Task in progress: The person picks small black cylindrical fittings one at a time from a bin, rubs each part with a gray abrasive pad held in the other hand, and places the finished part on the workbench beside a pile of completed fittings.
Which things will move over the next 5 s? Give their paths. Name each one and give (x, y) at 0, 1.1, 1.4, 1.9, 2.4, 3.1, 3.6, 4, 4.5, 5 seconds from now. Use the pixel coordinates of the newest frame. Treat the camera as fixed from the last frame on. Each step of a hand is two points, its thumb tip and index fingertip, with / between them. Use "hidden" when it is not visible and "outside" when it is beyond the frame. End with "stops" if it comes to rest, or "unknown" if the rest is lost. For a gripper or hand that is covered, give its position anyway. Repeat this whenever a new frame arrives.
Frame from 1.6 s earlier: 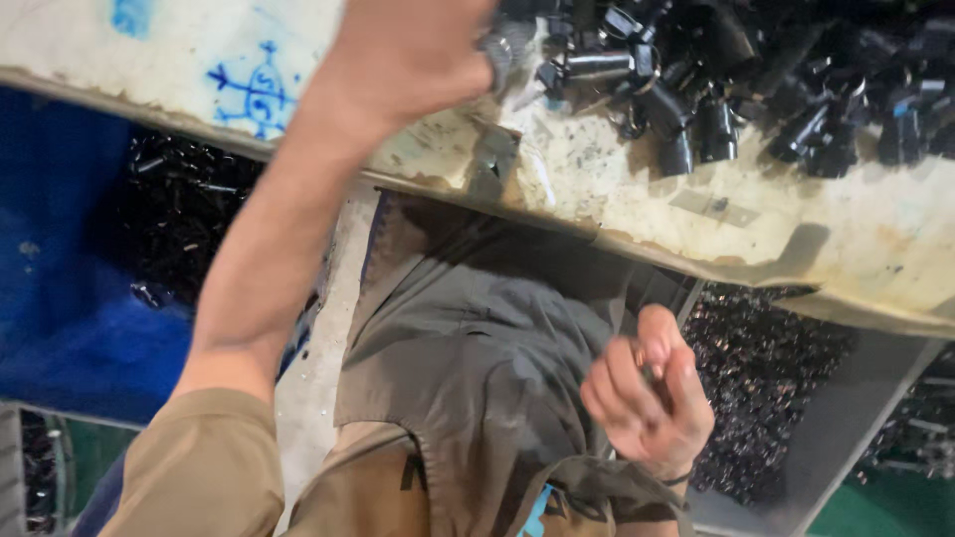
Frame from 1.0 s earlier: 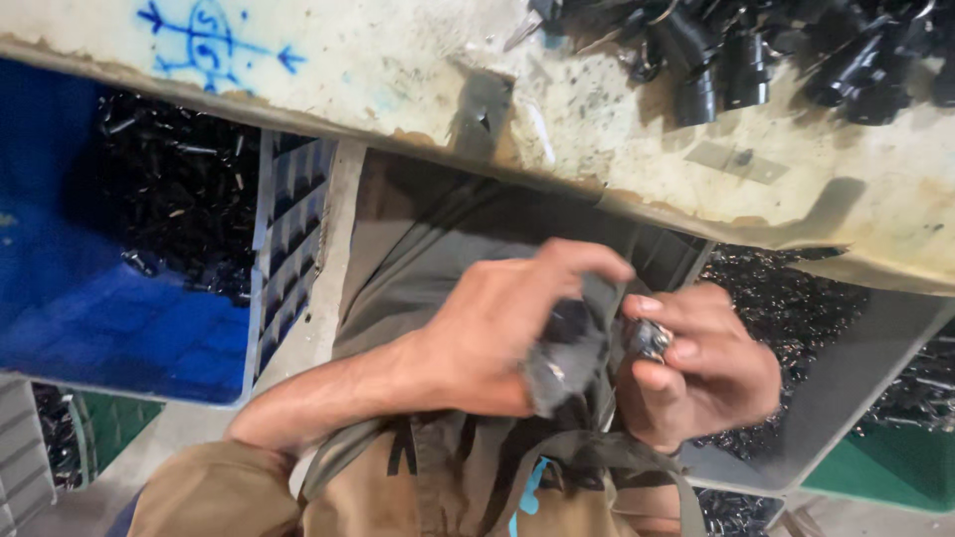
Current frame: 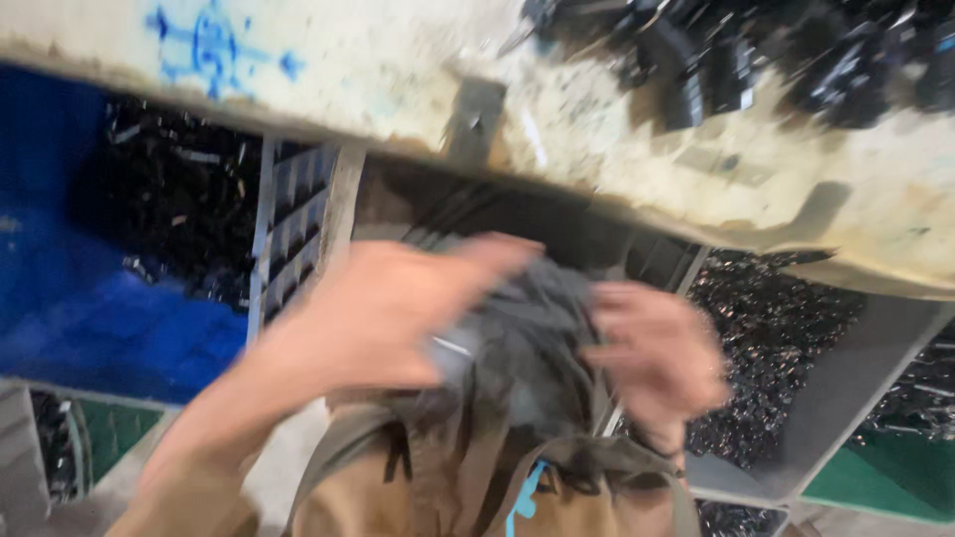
black cylindrical lock housing: hidden hidden (755, 1) (678, 249) (584, 346) hidden hidden hidden hidden hidden
small round black contact insert: hidden hidden (731, 335) (793, 358) (603, 348) hidden hidden hidden hidden hidden
small round black contact insert: hidden hidden hidden hidden hidden hidden (646, 283) (663, 318) hidden hidden
left hand: (439, 354)/(525, 239) (768, 3)/outside outside (778, 340)/(732, 267) (585, 391)/(635, 283) (491, 359)/(582, 251) (563, 126)/(600, 98) (591, 319)/(597, 263) (514, 376)/(623, 269) (426, 91)/outside
right hand: (619, 340)/(624, 307) (688, 287)/(681, 261) (770, 312)/(759, 291) (828, 375)/(818, 362) (605, 352)/(634, 345) (555, 345)/(555, 323) (684, 282)/(641, 254) (672, 343)/(696, 323) (560, 345)/(572, 321) (630, 278)/(607, 252)

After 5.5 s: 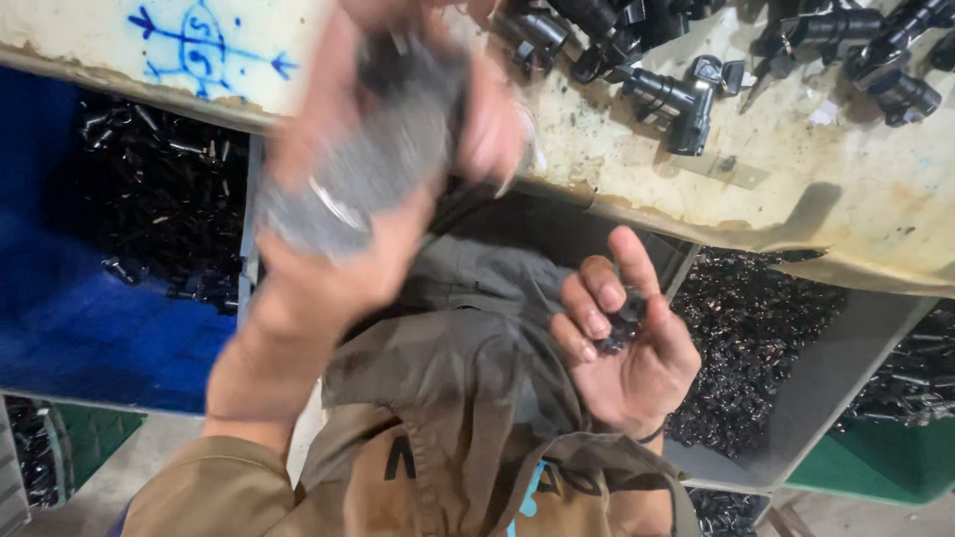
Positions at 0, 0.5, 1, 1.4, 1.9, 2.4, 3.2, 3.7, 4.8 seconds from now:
black cylindrical lock housing: (391, 63) (610, 313) hidden hidden hidden hidden hidden hidden hidden
black cylindrical lock housing: hidden hidden hidden hidden (569, 6) (559, 308) (596, 356) hidden hidden
small round black contact insert: hidden hidden hidden (661, 271) (699, 303) (655, 337) (619, 358) hidden hidden
left hand: (463, 156)/(443, 84) (575, 328)/(594, 303) (528, 409)/(639, 278) (332, 282)/(317, 221) (514, 47)/outside (583, 351)/(592, 267) (610, 405)/(637, 292) (552, 434)/(677, 309) (630, 208)/(643, 131)
right hand: (667, 312)/(622, 248) (655, 329)/(659, 319) (588, 373)/(598, 339) (667, 281)/(673, 245) (709, 332)/(701, 285) (669, 350)/(674, 327) (627, 375)/(654, 365) (605, 401)/(620, 368) (720, 320)/(707, 304)

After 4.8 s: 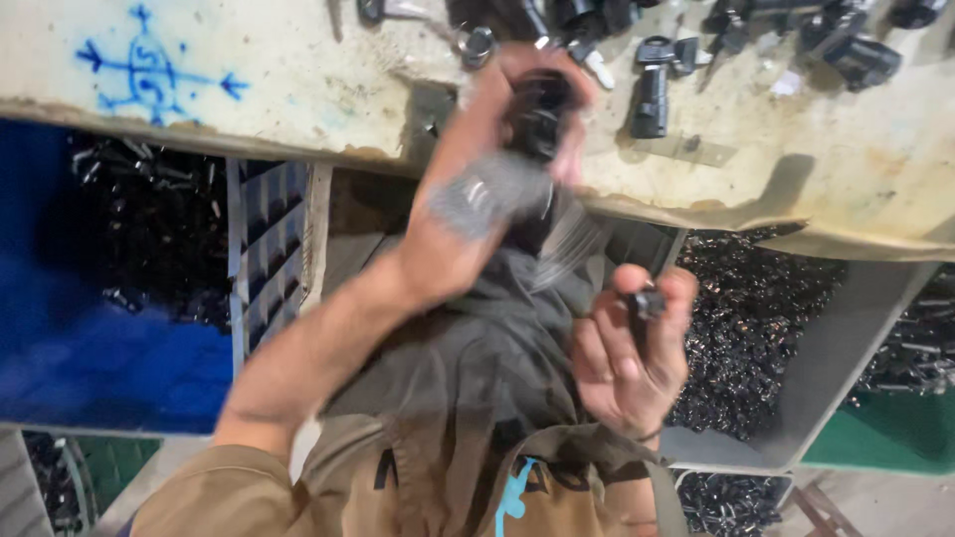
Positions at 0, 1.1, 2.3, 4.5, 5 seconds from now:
left hand: (579, 196)/(585, 116) (460, 373)/(549, 253) (508, 300)/(515, 251) unknown
right hand: (697, 302)/(682, 287) (523, 354)/(524, 324) (675, 337)/(694, 301) (818, 326)/(793, 296) (639, 284)/(611, 260)

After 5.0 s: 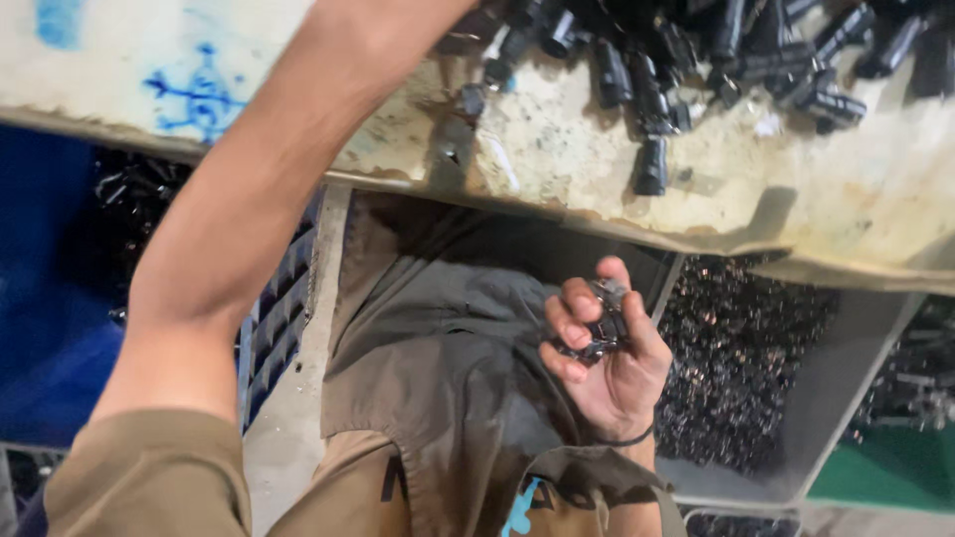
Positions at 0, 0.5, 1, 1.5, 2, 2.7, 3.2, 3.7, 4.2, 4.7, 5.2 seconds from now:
black cylindrical lock housing: hidden hidden hidden hidden hidden hidden (478, 280) (565, 352) hidden hidden hidden
small round black contact insert: (607, 294) (601, 304) (556, 341) hidden hidden hidden hidden hidden hidden hidden hidden
small round black contact insert: hidden hidden hidden hidden hidden (604, 297) (650, 322) (579, 343) hidden hidden hidden
right hand: (639, 306)/(613, 283) (628, 315)/(626, 278) (547, 355)/(572, 342) (552, 371)/(565, 355) (549, 364)/(551, 346) (644, 308)/(611, 280) (672, 327)/(666, 304) (586, 347)/(600, 343) (563, 348)/(574, 333) (657, 280)/(605, 257) (661, 305)/(626, 306)

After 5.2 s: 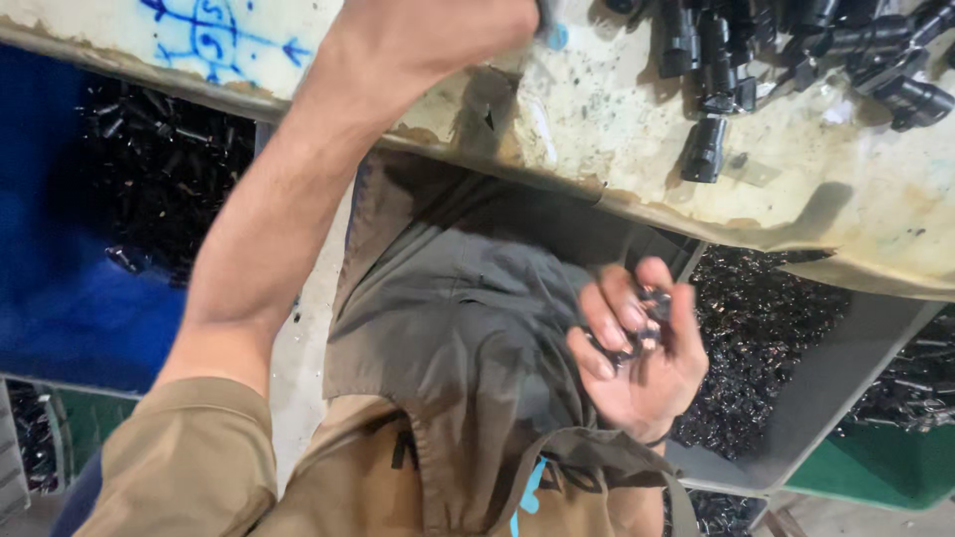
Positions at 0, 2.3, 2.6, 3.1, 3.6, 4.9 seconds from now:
black cylindrical lock housing: hidden hidden (562, 300) (579, 337) hidden hidden
small round black contact insert: hidden (680, 314) (673, 334) (596, 331) hidden hidden
right hand: (695, 299)/(658, 298) (718, 330)/(689, 315) (690, 368)/(714, 332) (588, 358)/(632, 334) (590, 343)/(613, 331) (692, 307)/(674, 298)

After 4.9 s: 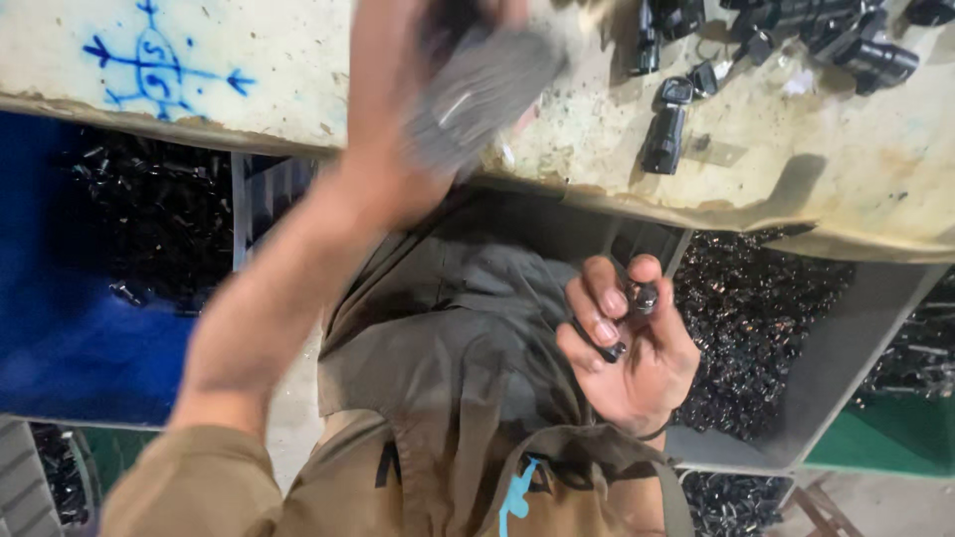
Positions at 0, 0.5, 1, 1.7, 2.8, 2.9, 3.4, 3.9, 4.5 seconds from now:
black cylindrical lock housing with keys: (664, 131) (664, 131) (664, 131) (664, 131) (664, 131) (664, 131) (668, 122) (525, 299) hidden
black cylindrical lock housing: (451, 27) (566, 330) (179, 16) hidden hidden hidden hidden hidden hidden
small round black contact insert: (643, 295) (615, 319) (596, 268) (586, 299) hidden hidden hidden hidden hidden
small round black contact insert: hidden hidden hidden hidden hidden (672, 272) (656, 331) (647, 326) hidden
left hand: (543, 69)/(531, 42) (575, 367)/(597, 266) (214, 21)/outside (571, 330)/(562, 288) (320, 295)/(310, 200) (254, 273)/(229, 180) (624, 113)/(653, 89) (565, 330)/(565, 272) (457, 387)/(542, 273)
right hand: (668, 293)/(648, 286) (642, 349)/(667, 329) (635, 257)/(584, 228) (609, 333)/(610, 312) (655, 299)/(679, 271) (661, 297)/(689, 250) (695, 348)/(669, 326) (653, 349)/(676, 330) (528, 353)/(536, 323)

